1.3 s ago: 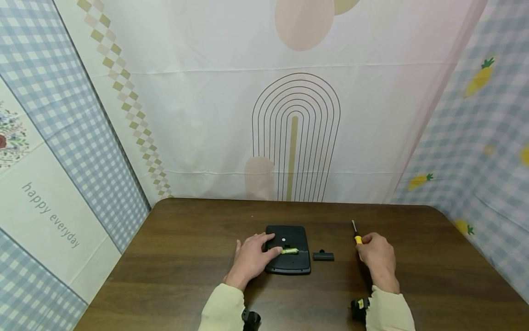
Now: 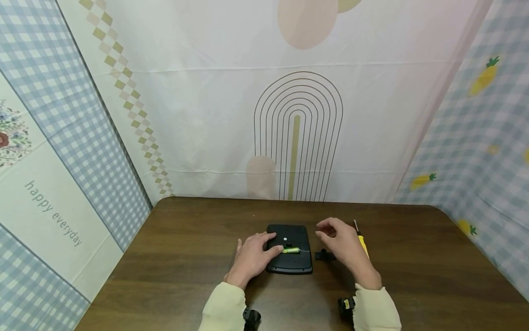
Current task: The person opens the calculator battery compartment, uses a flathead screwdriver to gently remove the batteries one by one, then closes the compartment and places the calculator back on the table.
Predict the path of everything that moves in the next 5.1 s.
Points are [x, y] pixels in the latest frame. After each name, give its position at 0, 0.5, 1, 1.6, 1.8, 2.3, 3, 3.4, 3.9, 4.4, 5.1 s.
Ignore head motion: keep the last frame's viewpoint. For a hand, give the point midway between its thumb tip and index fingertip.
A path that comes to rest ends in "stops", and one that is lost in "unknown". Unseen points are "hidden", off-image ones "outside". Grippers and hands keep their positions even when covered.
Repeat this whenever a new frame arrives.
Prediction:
green battery: [291, 250] [291, 250] [289, 250] [289, 250] [289, 250] [290, 251] [290, 250] [293, 246] [306, 231] [316, 231] [321, 237]
right hand: [320, 231] [305, 237] [293, 250] [292, 252] [292, 252] [293, 253] [293, 253] [295, 249] [308, 234] [318, 232] [325, 238]

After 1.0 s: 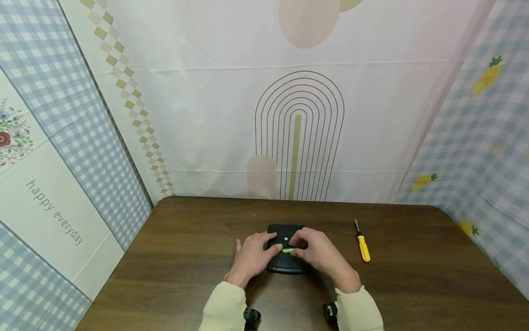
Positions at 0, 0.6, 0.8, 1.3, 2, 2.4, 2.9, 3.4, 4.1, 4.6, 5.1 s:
green battery: [289, 250] [290, 250] [290, 250] [291, 251] [291, 250] [293, 246] [306, 231] [317, 230] [322, 237] stops
right hand: [294, 249] [293, 252] [293, 252] [293, 253] [294, 253] [296, 249] [309, 234] [319, 232] [326, 238] stops

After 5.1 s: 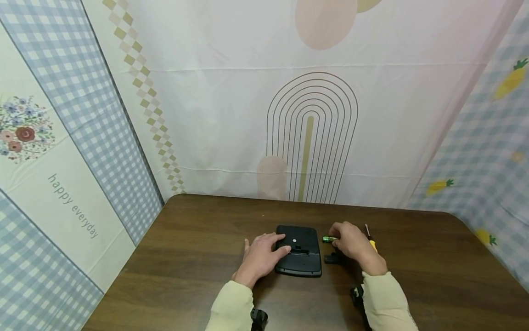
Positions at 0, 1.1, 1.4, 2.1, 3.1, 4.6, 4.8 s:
black battery cover: [334, 258] [334, 258] [334, 259] [333, 260] [332, 250] [298, 250] [298, 250]
right hand: [334, 239] [335, 247] [335, 252] [335, 256] [334, 245] [302, 245] [302, 246]

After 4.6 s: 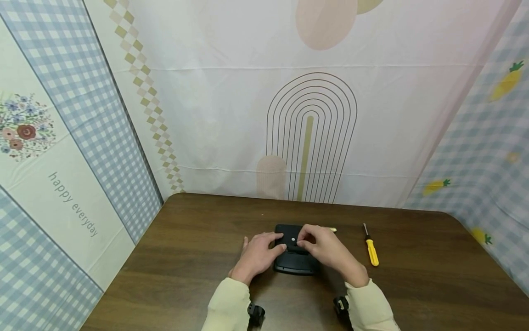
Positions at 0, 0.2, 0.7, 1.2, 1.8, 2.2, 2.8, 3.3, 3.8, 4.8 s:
black calculator: [296, 250] [296, 250] [296, 250] [296, 250] [296, 250] [297, 249] [297, 248] [296, 244] [299, 240] [295, 232]
left hand: [286, 240] [286, 240] [286, 240] [286, 240] [284, 236] [282, 235] [277, 239] [278, 237] [282, 234] [278, 222]
right hand: [301, 244] [301, 245] [300, 244] [299, 245] [305, 241] [314, 241] [313, 237] [314, 234] [319, 234] [317, 227]

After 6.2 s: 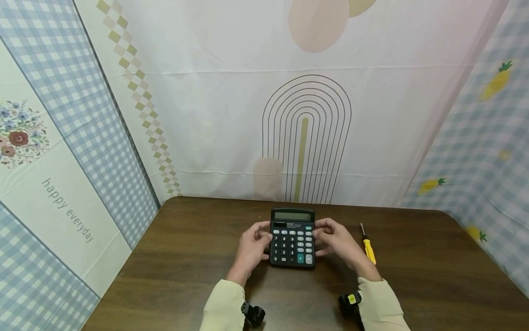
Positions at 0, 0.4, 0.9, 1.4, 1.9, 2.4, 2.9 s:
left hand: [273, 228] [274, 232] [273, 235] [273, 238] stops
right hand: [316, 228] [316, 232] [314, 236] stops

